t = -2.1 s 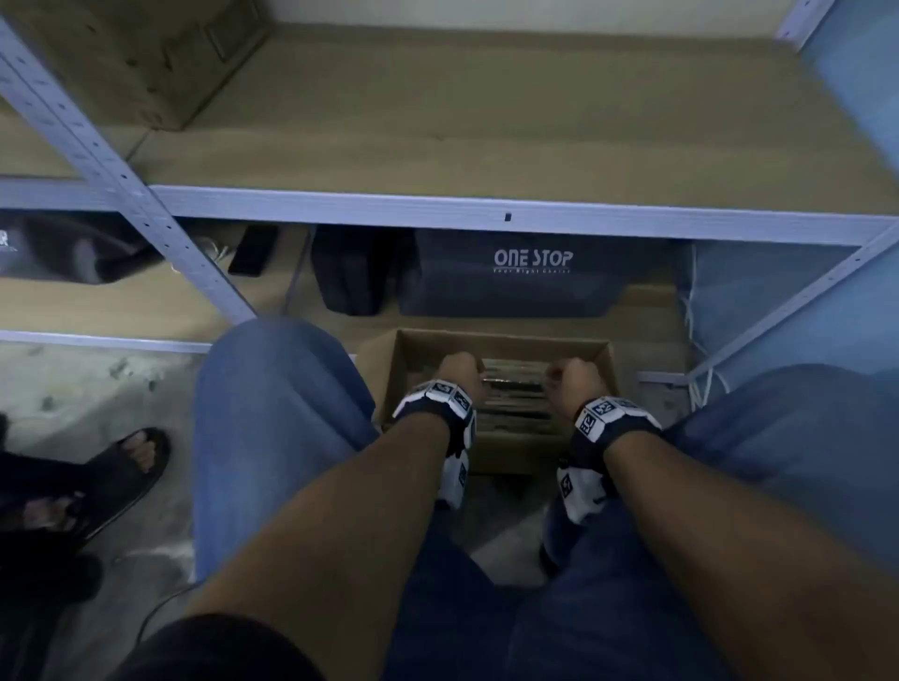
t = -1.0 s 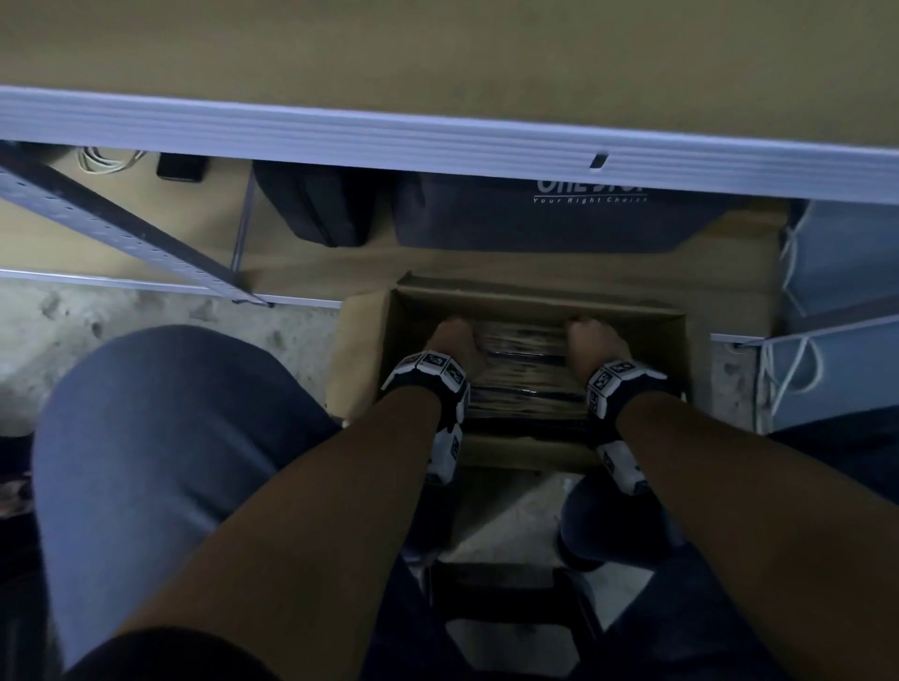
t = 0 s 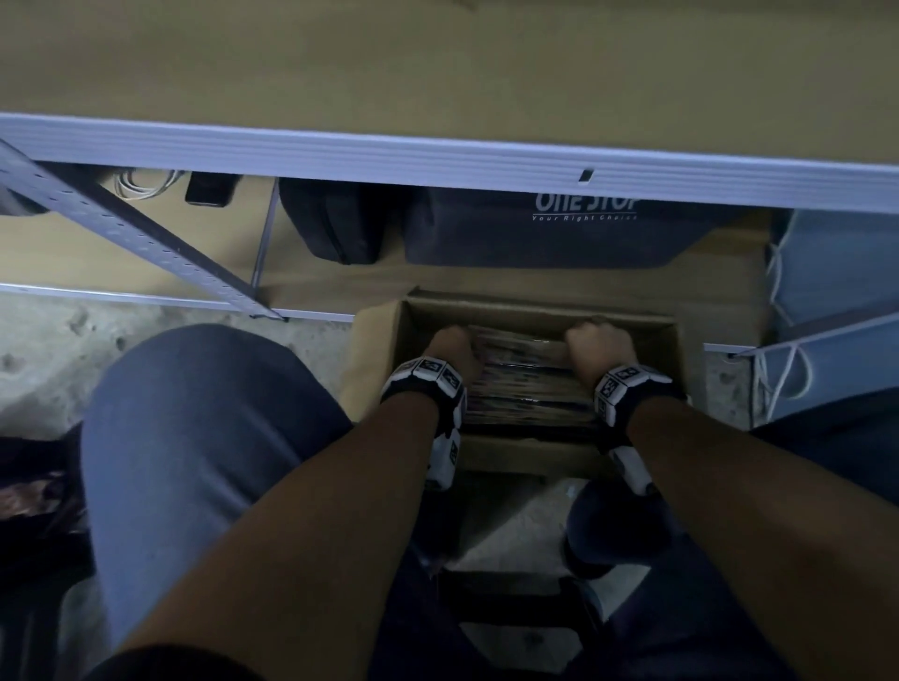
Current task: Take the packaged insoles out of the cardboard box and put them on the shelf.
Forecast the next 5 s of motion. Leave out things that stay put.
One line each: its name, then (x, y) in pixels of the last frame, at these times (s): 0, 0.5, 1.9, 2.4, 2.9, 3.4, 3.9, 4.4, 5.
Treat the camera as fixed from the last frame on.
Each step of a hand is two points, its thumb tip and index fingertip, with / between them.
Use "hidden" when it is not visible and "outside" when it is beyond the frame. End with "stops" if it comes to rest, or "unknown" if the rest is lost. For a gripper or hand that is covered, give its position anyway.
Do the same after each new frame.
beige insole pack with pink label: (523, 345) (568, 356) (623, 329) (633, 330) (746, 349) outside outside outside outside
black insole pack with pink label: hidden hidden hidden hidden (544, 358) (551, 298) outside outside outside
left hand: (479, 348)/(473, 346) (472, 370)/(470, 364) (476, 381)/(492, 354) (505, 340)/(501, 341) (502, 347)/(504, 328) (502, 273)/(508, 273) outside/(93, 1) outside outside
right hand: (582, 344)/(577, 345) (618, 337)/(626, 325) (659, 305)/(681, 299) (673, 309)/(694, 307) (833, 320)/(859, 324) outside unknown

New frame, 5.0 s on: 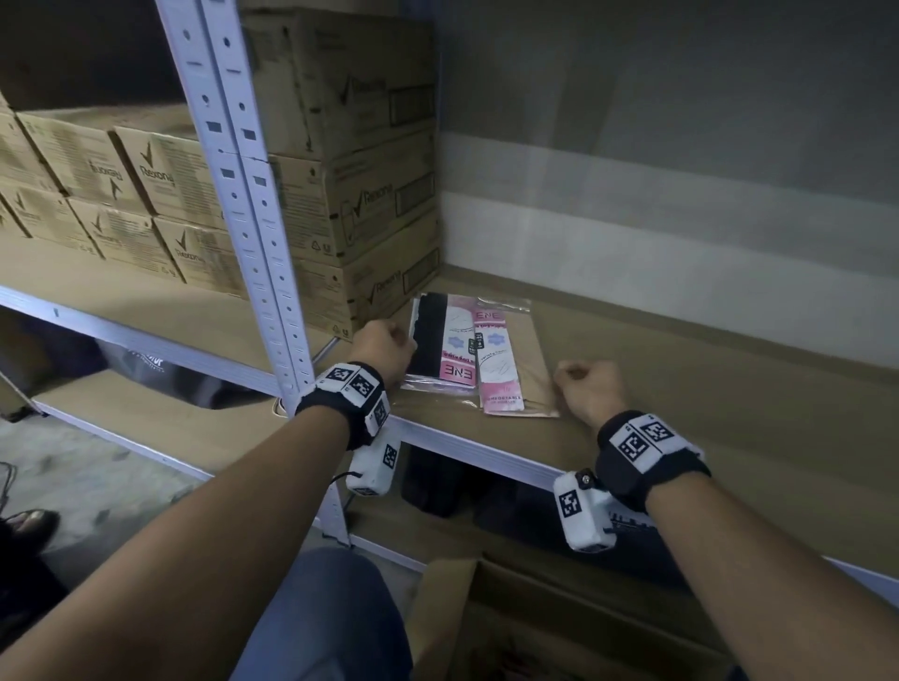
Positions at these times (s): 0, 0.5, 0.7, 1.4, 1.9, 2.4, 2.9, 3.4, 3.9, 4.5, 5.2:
beige insole pack with purple label: hidden hidden hidden hidden hidden hidden (558, 645) (604, 643) (655, 635) (661, 633) (693, 633)
left hand: (413, 340)/(405, 336) (527, 415)/(528, 396) (592, 511)/(593, 493) (558, 666)/(549, 640) (520, 634)/(517, 634) (522, 635)/(516, 625) (519, 629)/(513, 624) (527, 632)/(523, 612) outside/(548, 670) (545, 655)/(549, 641) (573, 642)/(572, 642)
right hand: (561, 371)/(557, 366) (647, 442)/(643, 424) (687, 520)/(679, 507) outside/(631, 677) (611, 675)/outside outside/(593, 677) (602, 657)/(598, 661) (654, 662)/(653, 664) (696, 657)/(694, 655) (693, 642)/(690, 643) (741, 654)/(734, 647)

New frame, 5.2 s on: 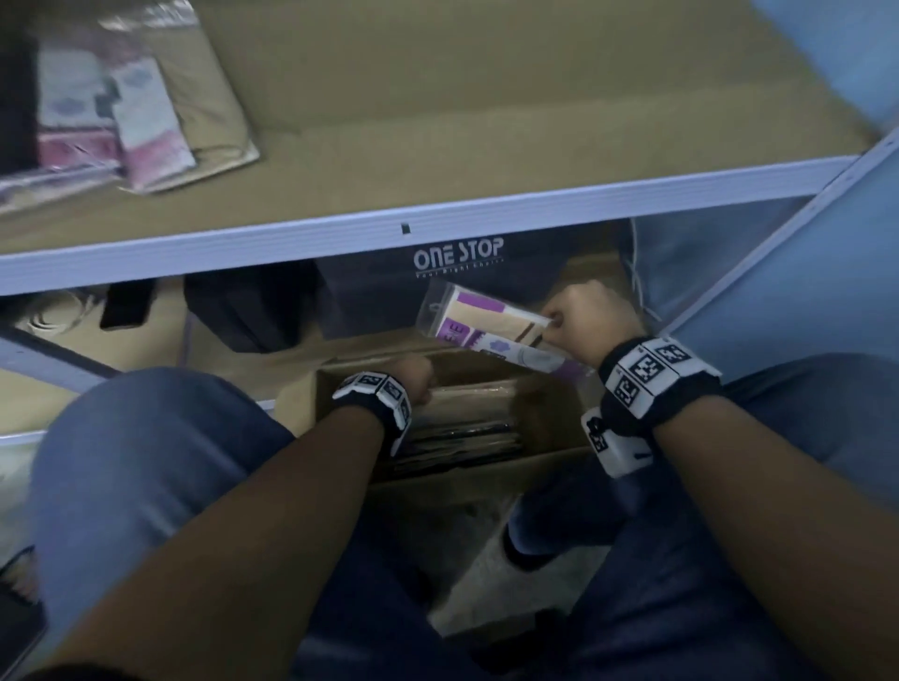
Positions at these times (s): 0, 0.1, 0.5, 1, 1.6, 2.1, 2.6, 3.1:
beige insole pack with purple label: (500, 331) (511, 326) (574, 226) outside (194, 52) (173, 88) (162, 90) (162, 90)
beige insole pack with pink label: (471, 404) (469, 403) (473, 338) (280, 63) outside (5, 88) outside outside
left hand: (423, 392)/(426, 391) (426, 388)/(430, 387) (430, 325)/(432, 330) (221, 96)/(209, 136) outside outside outside (349, 154)/(347, 130)
right hand: (542, 327)/(539, 325) (554, 323)/(551, 320) (641, 214)/(636, 208) outside (251, 34)/(251, 19) (231, 71)/(233, 74) (229, 32)/(225, 41) (438, 158)/(437, 172)

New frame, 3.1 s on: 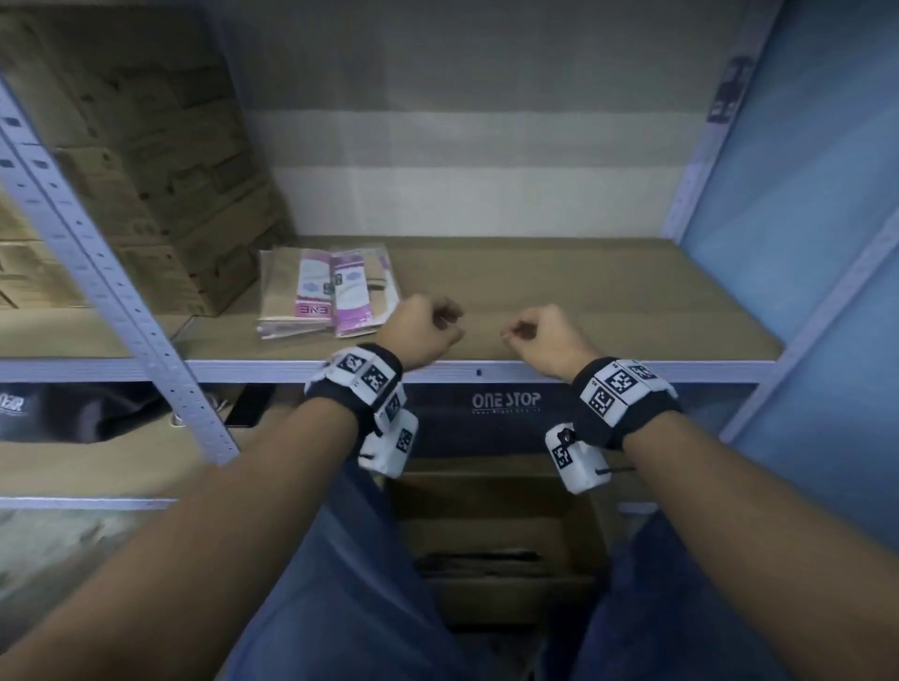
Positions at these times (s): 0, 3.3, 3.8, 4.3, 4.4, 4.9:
black insole bundle with pink label: hidden (500, 490) (520, 496) (519, 493) (519, 489) (516, 443)
left hand: (461, 328)/(459, 317) (446, 554)/(441, 531) unknown
right hand: (505, 334)/(503, 340) (530, 478)/(526, 476) (549, 491)/(544, 488) (547, 488)/(541, 486) (547, 484)/(541, 481) (557, 434)/(554, 445)

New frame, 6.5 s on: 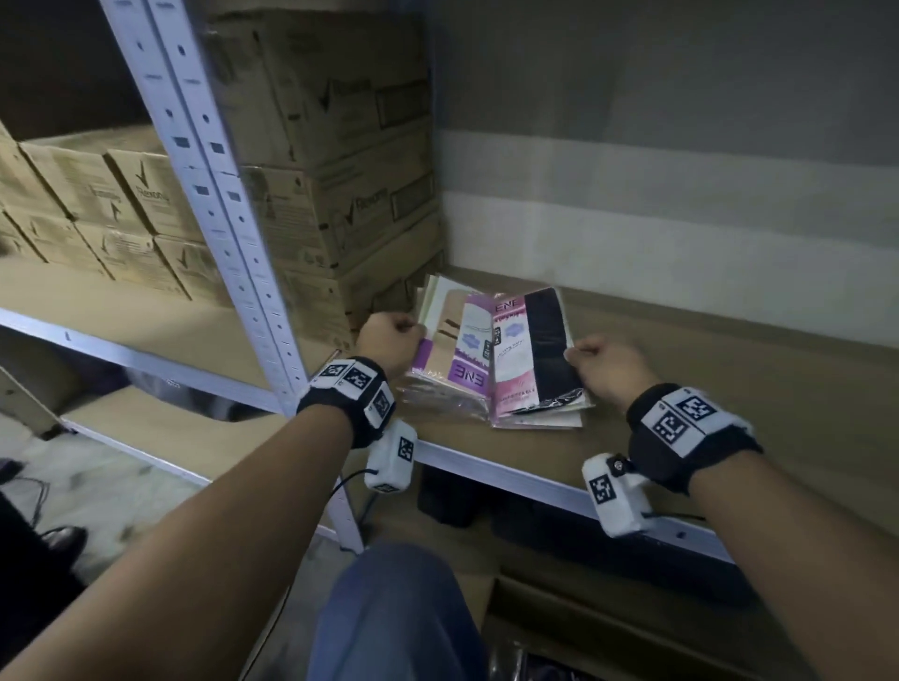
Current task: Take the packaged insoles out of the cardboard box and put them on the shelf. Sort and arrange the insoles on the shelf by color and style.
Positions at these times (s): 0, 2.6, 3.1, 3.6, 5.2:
black insole bundle with pink label: (534, 354) (559, 433) stops
beige insole bundle with purple label: (455, 340) hidden (467, 397) stops
black insole packs with pink label: hidden hidden hidden outside (759, 679)

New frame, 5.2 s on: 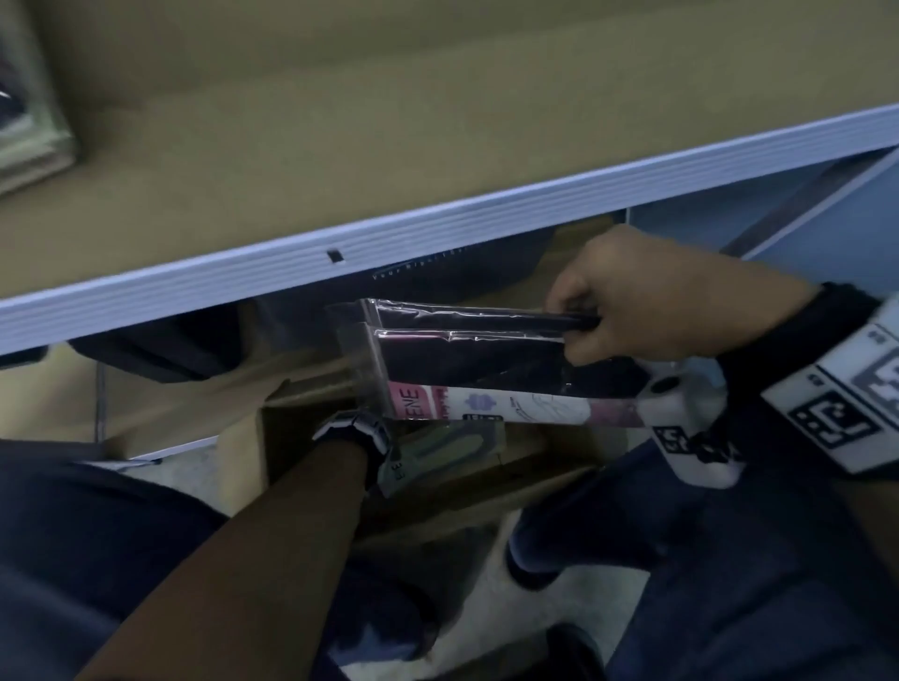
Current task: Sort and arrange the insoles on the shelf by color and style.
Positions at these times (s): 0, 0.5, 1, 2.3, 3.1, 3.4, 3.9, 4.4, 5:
black insole packs with pink label: (499, 368) (614, 329) hidden outside outside outside outside outside outside
yellow-green insole pack: hidden (448, 407) (410, 294) outside outside outside outside outside outside
right hand: (558, 357)/(552, 351) (747, 301)/(710, 287) unknown

